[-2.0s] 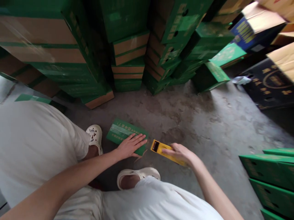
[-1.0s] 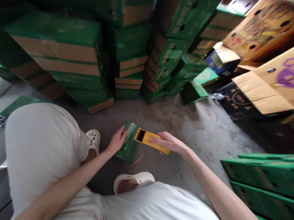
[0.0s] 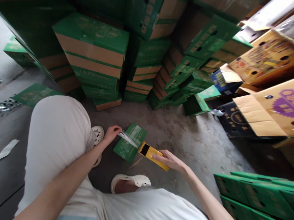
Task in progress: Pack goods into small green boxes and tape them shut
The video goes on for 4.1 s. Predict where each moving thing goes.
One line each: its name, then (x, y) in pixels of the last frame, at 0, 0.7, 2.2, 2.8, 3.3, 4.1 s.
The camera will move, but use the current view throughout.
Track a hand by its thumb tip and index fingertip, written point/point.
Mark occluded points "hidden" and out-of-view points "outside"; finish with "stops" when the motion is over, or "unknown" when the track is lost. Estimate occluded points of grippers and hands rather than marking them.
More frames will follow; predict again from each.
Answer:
small green cardboard box: (130, 142) (130, 142) (123, 132) (125, 131) (125, 131) (133, 147)
yellow tape dispenser: (153, 155) (152, 152) (136, 139) (146, 150) (144, 150) (154, 161)
left hand: (122, 130)/(122, 131) (123, 132)/(119, 127) (122, 119)/(118, 117) (124, 120)/(119, 120) (124, 119)/(120, 120) (132, 136)/(128, 137)
right hand: (154, 157)/(158, 161) (150, 152)/(156, 156) (136, 138)/(138, 145) (147, 151)/(149, 157) (145, 149)/(145, 158) (154, 159)/(159, 167)

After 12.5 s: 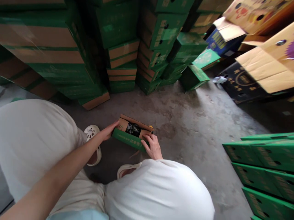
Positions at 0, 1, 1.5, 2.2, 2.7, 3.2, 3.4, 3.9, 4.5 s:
small green cardboard box: (132, 134) (148, 120) (146, 123) (147, 131) (145, 131) (144, 129) (145, 130) (145, 131) (146, 133)
left hand: (124, 123)/(124, 122) (142, 115)/(139, 109) (141, 116)/(141, 109) (138, 122)/(137, 112) (137, 119)/(137, 114) (137, 119)/(137, 113) (137, 119)/(137, 112) (137, 121)/(139, 114) (139, 126)/(141, 118)
right hand: (143, 139)/(143, 136) (154, 113)/(150, 109) (139, 125)/(142, 116) (162, 132)/(162, 137) (163, 132)/(164, 135) (161, 129)/(163, 132) (163, 131)/(160, 133) (163, 131)/(161, 135) (169, 136)/(159, 137)

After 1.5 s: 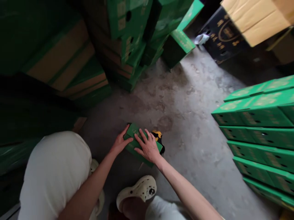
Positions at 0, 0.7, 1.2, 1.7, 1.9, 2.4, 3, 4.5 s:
yellow tape dispenser: (158, 139) (158, 139) (158, 139) (158, 139) (158, 139) (158, 139) (158, 139) (173, 141)
small green cardboard box: (142, 145) (145, 154) (143, 154) (142, 153) (143, 154) (143, 154) (144, 153) (145, 156)
left hand: (132, 138)/(128, 125) (132, 147)/(126, 134) (129, 146)/(127, 136) (129, 145)/(126, 135) (129, 146)/(125, 135) (130, 148)/(129, 137) (135, 152)/(133, 141) (138, 153)/(142, 145)
right hand: (134, 149)/(133, 136) (161, 147)/(162, 145) (162, 144)/(163, 142) (159, 143)/(161, 140) (161, 144)/(159, 142) (162, 143)/(160, 143) (169, 144)/(158, 143) (170, 138)/(170, 143)

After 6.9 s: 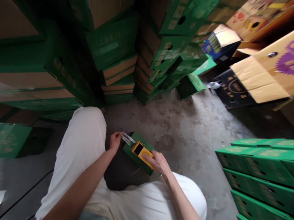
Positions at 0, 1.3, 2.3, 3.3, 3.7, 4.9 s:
yellow tape dispenser: (143, 154) (156, 164) (167, 176) (164, 172) (174, 166) (152, 162)
left hand: (121, 132)/(122, 134) (131, 137)/(131, 134) (140, 169)/(148, 149) (147, 174)/(158, 164) (139, 171)/(155, 156) (143, 150)/(141, 148)
right hand: (145, 155)/(150, 159) (153, 161)/(159, 168) (169, 177)/(173, 183) (161, 171)/(165, 173) (173, 163)/(178, 170) (152, 162)/(156, 168)

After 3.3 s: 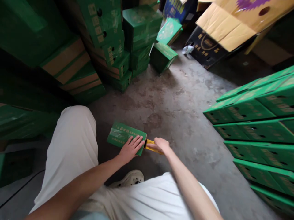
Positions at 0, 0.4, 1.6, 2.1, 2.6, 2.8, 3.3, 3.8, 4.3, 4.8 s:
yellow tape dispenser: (153, 146) (158, 137) (131, 140) (144, 141) (142, 140) (141, 140) (158, 146) (143, 139) (118, 131) (135, 135)
small green cardboard box: (127, 139) (127, 138) (122, 136) (122, 136) (122, 136) (122, 135) (124, 133) (121, 133) (108, 127) (111, 128)
left hand: (138, 154)/(144, 141) (129, 154)/(140, 134) (122, 132)/(122, 132) (110, 123)/(111, 122) (113, 126)/(111, 121) (114, 126)/(110, 121) (127, 131)/(121, 121) (123, 130)/(118, 119) (109, 120)/(102, 116) (108, 120)/(104, 124)
right hand: (150, 146)/(155, 147) (157, 134)/(164, 139) (130, 140)/(138, 144) (145, 143)/(150, 145) (140, 140)/(146, 143) (140, 139)/(146, 142) (155, 146)/(161, 149) (141, 139)/(147, 142) (119, 133)/(124, 133) (133, 135)/(140, 137)

